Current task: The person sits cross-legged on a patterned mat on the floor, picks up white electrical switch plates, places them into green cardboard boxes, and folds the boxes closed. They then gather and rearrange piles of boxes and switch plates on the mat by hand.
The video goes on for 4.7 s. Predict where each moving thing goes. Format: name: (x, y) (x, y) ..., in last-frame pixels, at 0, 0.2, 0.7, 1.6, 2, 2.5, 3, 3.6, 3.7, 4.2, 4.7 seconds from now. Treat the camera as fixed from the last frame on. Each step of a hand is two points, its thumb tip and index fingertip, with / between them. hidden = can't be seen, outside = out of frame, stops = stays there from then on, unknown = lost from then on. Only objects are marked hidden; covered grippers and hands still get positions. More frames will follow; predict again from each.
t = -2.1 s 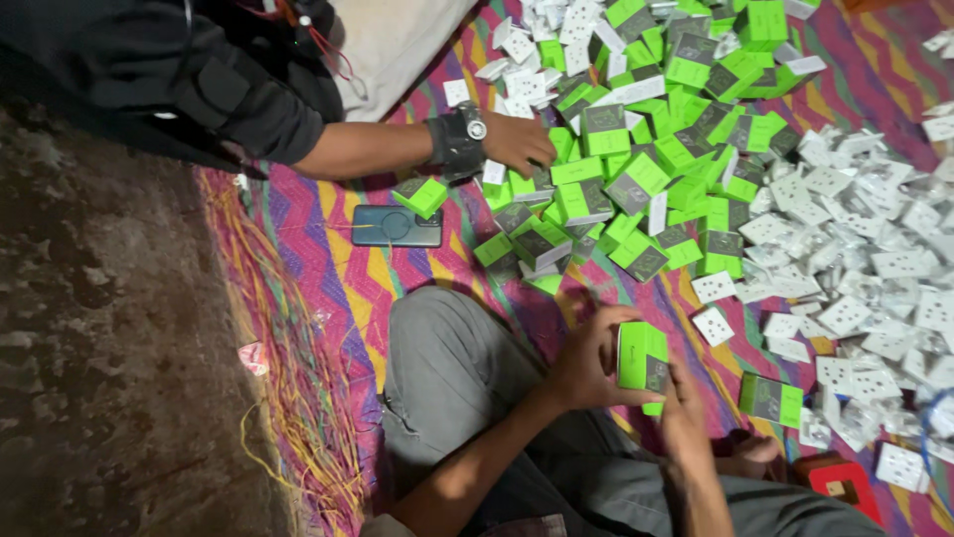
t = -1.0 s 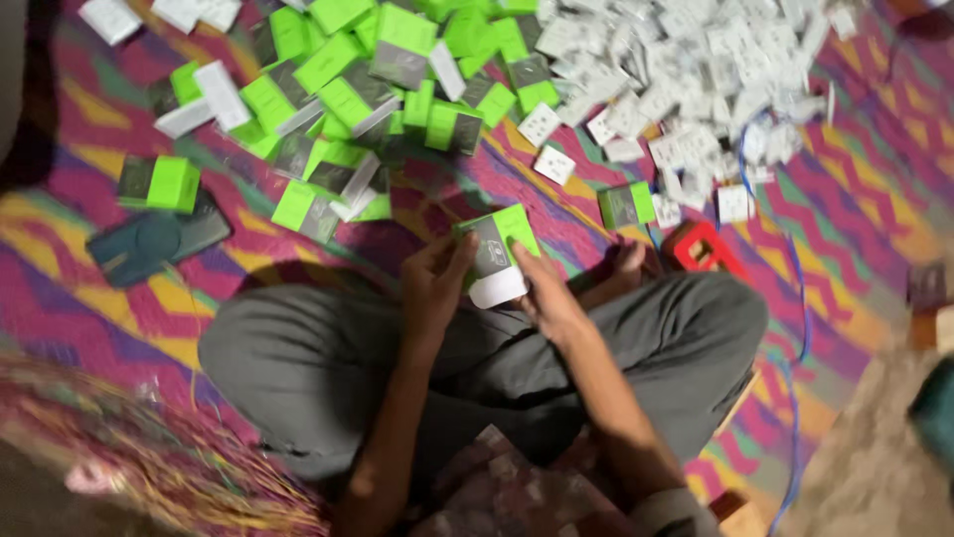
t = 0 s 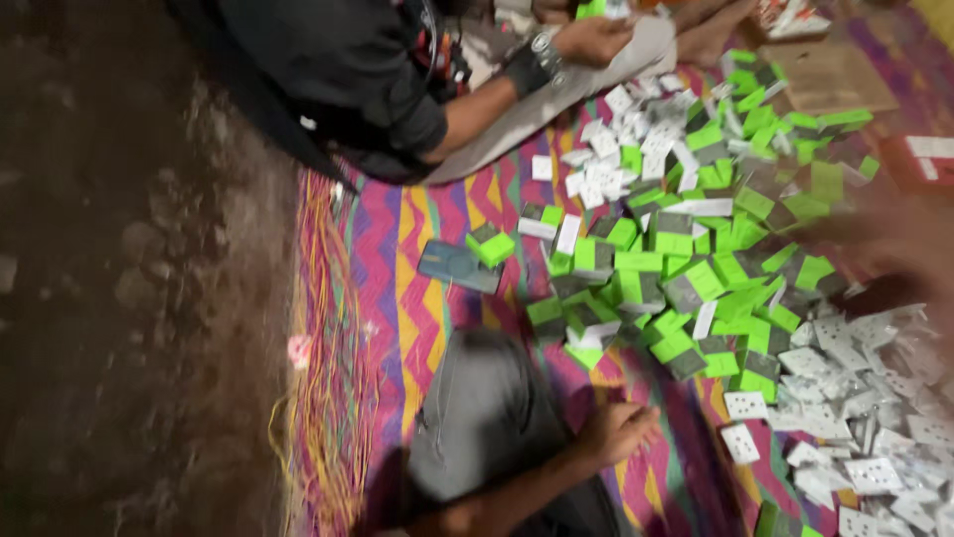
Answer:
green and grey cardboard box: (678, 354) (678, 354) (678, 354) (664, 370) (672, 444) (657, 459) (673, 467) (671, 467) (668, 466) (674, 475) (669, 455)
left hand: (661, 412)/(663, 430) (643, 420)/(656, 424) (650, 428)/(640, 410) (658, 423)/(645, 416) (671, 476)/(657, 389) (658, 477)/(659, 399) (674, 503)/(669, 405) (641, 465)/(676, 423) (638, 464)/(676, 424) (643, 463)/(673, 431) (654, 481)/(663, 408)
right hand: (780, 384)/(849, 314) (566, 474)/(519, 422) (648, 491)/(688, 448) (661, 392)/(681, 380) (681, 462)/(709, 425) (653, 473)/(665, 444) (674, 474)/(677, 455) (683, 493)/(688, 457) (677, 496)/(685, 457) (683, 498)/(701, 459) (699, 469)/(714, 447)

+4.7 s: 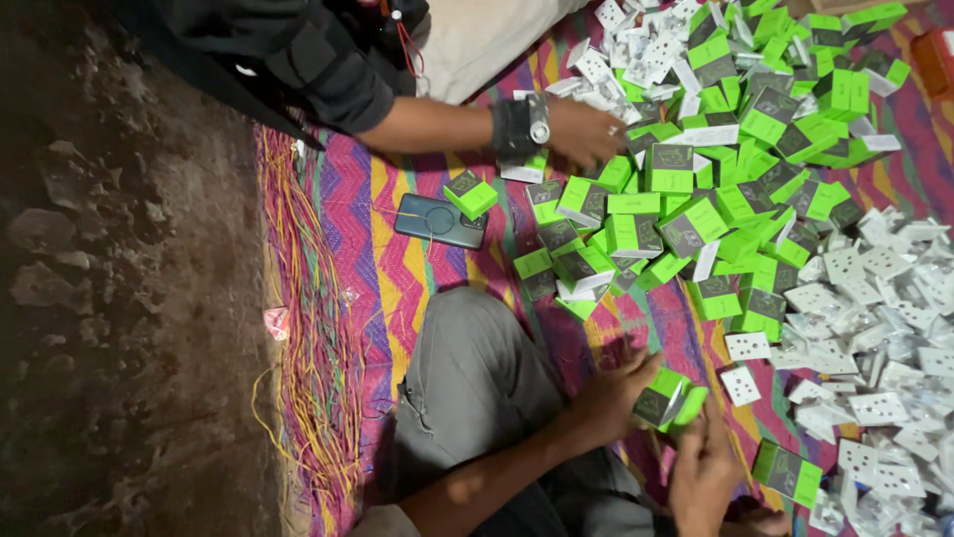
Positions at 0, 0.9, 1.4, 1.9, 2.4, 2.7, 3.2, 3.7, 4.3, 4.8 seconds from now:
green and grey cardboard box: (666, 401) (663, 383) (672, 409) (653, 412) (640, 418) (632, 411) (634, 432) (559, 330) (621, 419) hidden
left hand: (652, 426)/(660, 355) (660, 390)/(653, 342) (662, 450)/(665, 369) (643, 447)/(659, 385) (649, 456)/(659, 376) (637, 452)/(641, 376) (656, 489)/(683, 415) (526, 296)/(572, 296) (617, 372)/(615, 374) (656, 367)/(649, 372)
right hand: (697, 414)/(713, 392) (678, 420)/(669, 405) (679, 432)/(678, 406) (668, 421)/(679, 395) (662, 409)/(647, 402) (659, 402)/(652, 403) (650, 404)/(622, 379) (774, 453)/(745, 406) (632, 425)/(634, 391) unknown

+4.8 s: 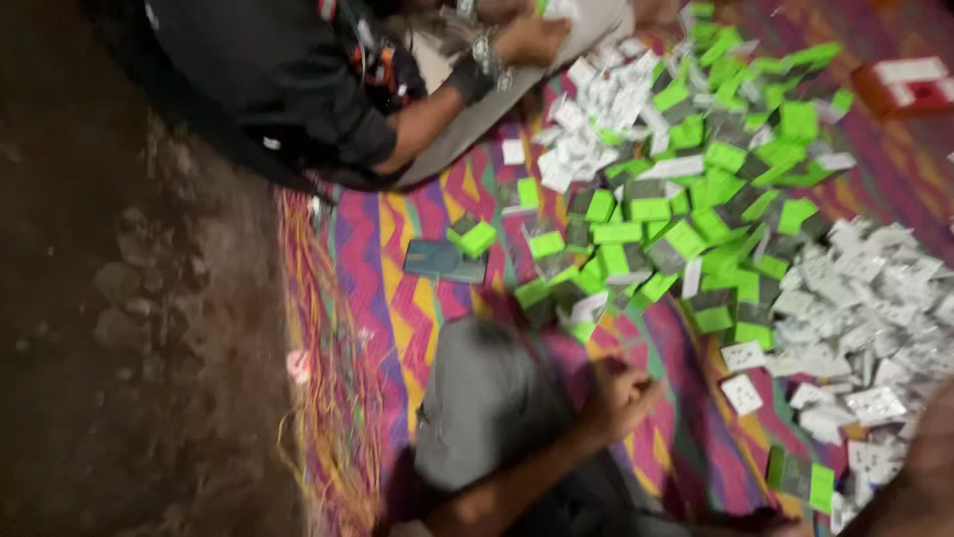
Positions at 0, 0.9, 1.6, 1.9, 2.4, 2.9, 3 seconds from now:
white switch plate: (741, 394) (741, 394) (753, 379) (727, 368) (718, 349) (762, 377) (803, 380)
white switch plate: (742, 357) (742, 357) (742, 357) (742, 357) (719, 340) (784, 380) (822, 383)
left hand: (660, 384)/(654, 390) (647, 414)/(639, 410) (638, 413)/(632, 411) (637, 414)/(629, 411) (637, 416)/(629, 412) (637, 410)/(627, 406) (637, 409)/(628, 404)

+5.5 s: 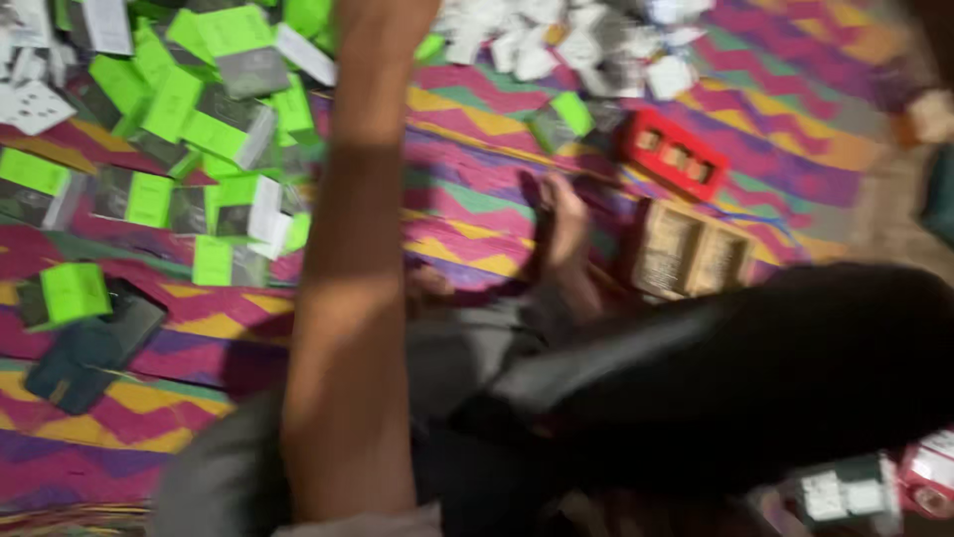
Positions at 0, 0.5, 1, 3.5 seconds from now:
right hand: (658, 64)/(676, 45) outside outside unknown

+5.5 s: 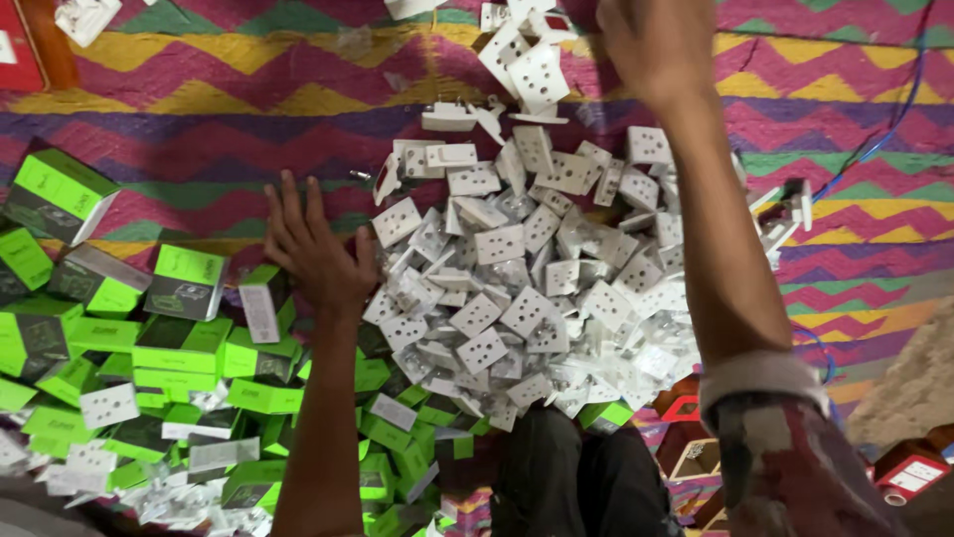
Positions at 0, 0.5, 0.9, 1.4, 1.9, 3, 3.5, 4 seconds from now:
handful of white switch plates: (435, 158) (435, 158) (435, 158) (412, 162) (388, 126) hidden hidden hidden
heap of white switch plates and sockets: hidden (519, 63) (466, 18) (350, 43) (350, 43) (350, 43) (350, 43) hidden
left hand: (363, 223)/(307, 180) (362, 222)/(306, 179) (365, 221)/(309, 178) (368, 221)/(313, 179) (375, 221)/(318, 176) (388, 216)/(333, 173) stops

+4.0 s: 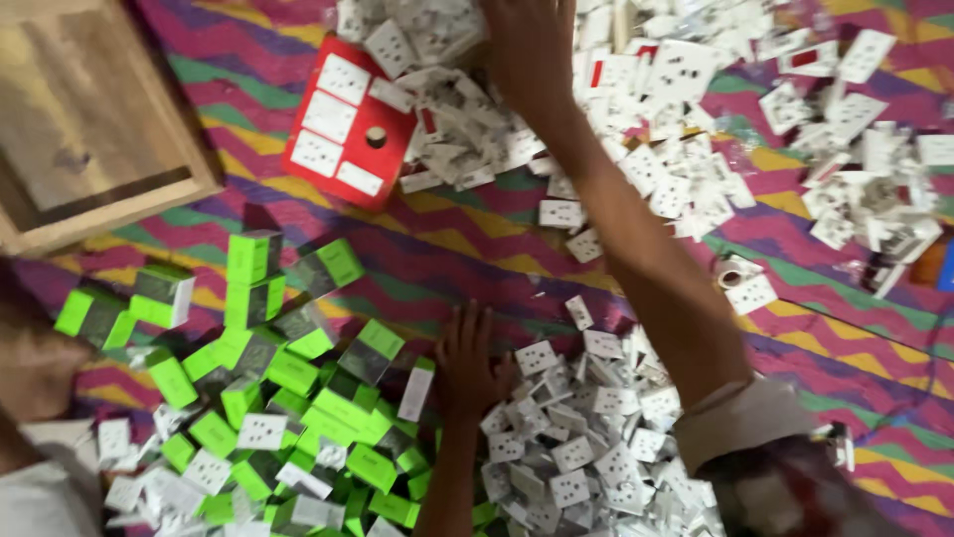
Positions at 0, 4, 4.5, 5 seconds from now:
left hand: (508, 351)/(485, 306) (469, 264)/(446, 281) stops

